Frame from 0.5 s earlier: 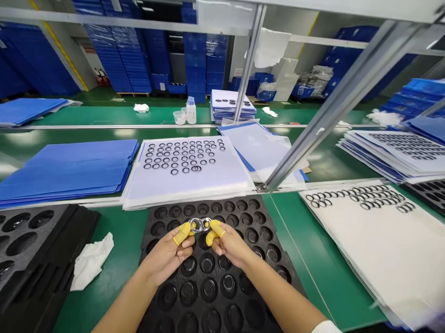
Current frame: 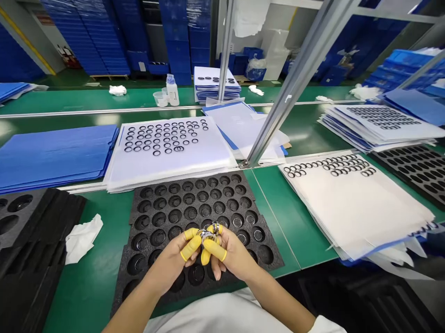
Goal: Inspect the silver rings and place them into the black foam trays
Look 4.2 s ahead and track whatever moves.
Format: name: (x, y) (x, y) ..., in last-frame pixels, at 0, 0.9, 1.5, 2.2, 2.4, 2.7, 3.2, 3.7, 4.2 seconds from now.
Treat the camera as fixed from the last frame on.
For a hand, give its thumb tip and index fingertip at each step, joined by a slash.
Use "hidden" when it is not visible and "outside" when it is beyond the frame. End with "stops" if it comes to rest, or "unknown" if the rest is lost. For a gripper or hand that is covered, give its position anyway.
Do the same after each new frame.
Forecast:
stack of silver rings: (210, 233) (225, 255) (222, 269) (220, 275) (221, 274) (220, 278) (221, 282) (221, 286) (219, 285)
left hand: (202, 236)/(203, 244) (201, 257)/(205, 237) (218, 283)/(219, 258) (217, 289)/(220, 260) (219, 290)/(222, 261) (216, 295)/(218, 264) (217, 298)/(220, 267) (213, 302)/(218, 272) (210, 304)/(214, 270)
right hand: (202, 240)/(203, 239) (234, 232)/(199, 279) (225, 244)/(200, 296) (217, 256)/(196, 298) (217, 264)/(196, 300) (212, 290)/(197, 312) (211, 299)/(194, 314) (220, 306)/(194, 319) (215, 300)/(194, 319)

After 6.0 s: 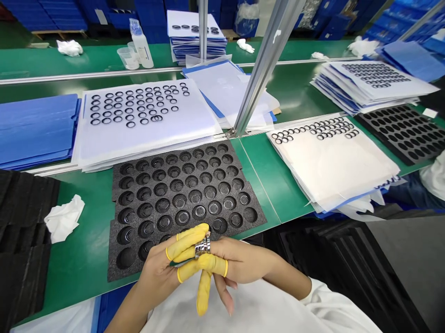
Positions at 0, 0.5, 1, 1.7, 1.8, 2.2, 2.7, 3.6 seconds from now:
left hand: (201, 264)/(201, 235) (199, 262)/(202, 241) (197, 266)/(200, 227) (203, 263)/(206, 234) (203, 261)/(205, 233) (204, 258)/(207, 232) (205, 263)/(209, 234) (203, 247)/(204, 226)
right hand: (193, 259)/(184, 272) (195, 255)/(199, 277) (193, 260)/(186, 282) (197, 269)/(197, 265) (195, 285)/(192, 278) (201, 260)/(200, 274) (201, 269)/(202, 286) (213, 250)/(198, 258)

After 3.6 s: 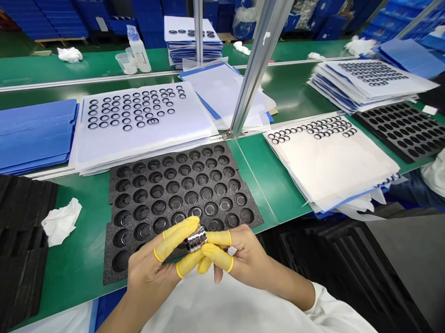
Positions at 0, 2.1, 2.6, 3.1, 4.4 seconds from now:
stack of silver rings: (197, 240) hidden hidden (202, 197) (205, 228)
right hand: (201, 250)/(189, 259) (293, 150)/(297, 147) (296, 147)/(301, 144) (288, 139)/(284, 137) (197, 236)/(197, 253)

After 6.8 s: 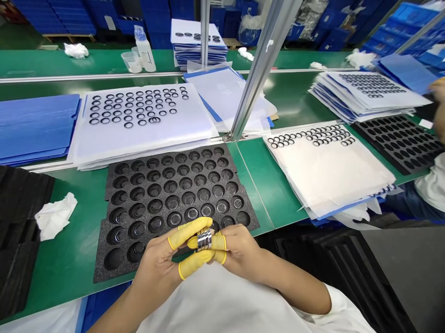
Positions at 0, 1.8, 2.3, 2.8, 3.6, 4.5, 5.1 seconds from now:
stack of silver rings: (204, 240) hidden hidden (208, 198) (210, 222) (205, 234) (209, 232)
right hand: (206, 254)/(205, 262) (300, 155)/(304, 153) unknown

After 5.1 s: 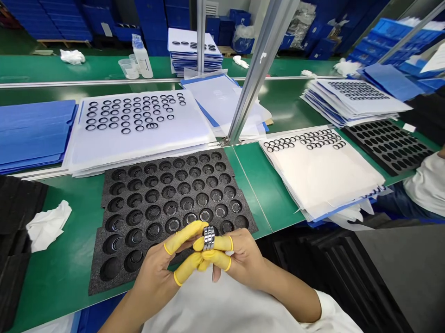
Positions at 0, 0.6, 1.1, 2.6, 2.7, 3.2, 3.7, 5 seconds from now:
stack of silver rings: (209, 238) (208, 248) (204, 239) (248, 212) (252, 215) (242, 222) (208, 237) (190, 240)
silver ring: hidden hidden (197, 244) (177, 230) (162, 230) (116, 249) (110, 265) (105, 264)
left hand: (196, 255)/(199, 224) (197, 260)/(205, 235) (191, 243)/(196, 232) (174, 241)/(174, 236) (162, 241)/(158, 232) (110, 263)/(115, 253) (99, 284)/(104, 293) (97, 282)/(96, 290)
right hand: (206, 257)/(191, 259) (215, 246)/(194, 248) (202, 253)/(195, 252) (247, 218)/(241, 213) (250, 222)/(247, 216) (244, 224)/(241, 220) (213, 239)/(205, 250) (192, 243)/(191, 252)

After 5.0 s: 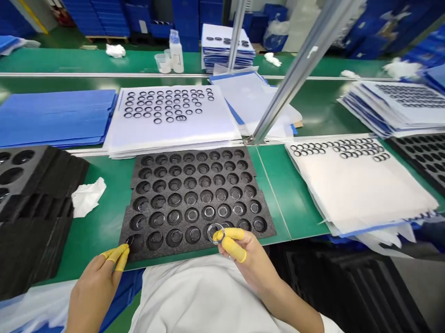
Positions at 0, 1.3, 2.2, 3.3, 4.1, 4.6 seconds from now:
stack of silver rings: (216, 233) (244, 244) (248, 241) (252, 241) (255, 242) (255, 244)
silver ring: (130, 241) (165, 250) stops
left hand: (123, 257)/(121, 263) (227, 245)/(242, 239) (229, 246)/(242, 237) (245, 238)/(246, 233) (243, 243)/(250, 223) (246, 252)/(258, 227)
right hand: (220, 237)/(215, 245) (249, 243)/(248, 237) (255, 243)/(258, 231) (258, 255)/(245, 243) (256, 257)/(251, 248) (257, 248)/(253, 244)

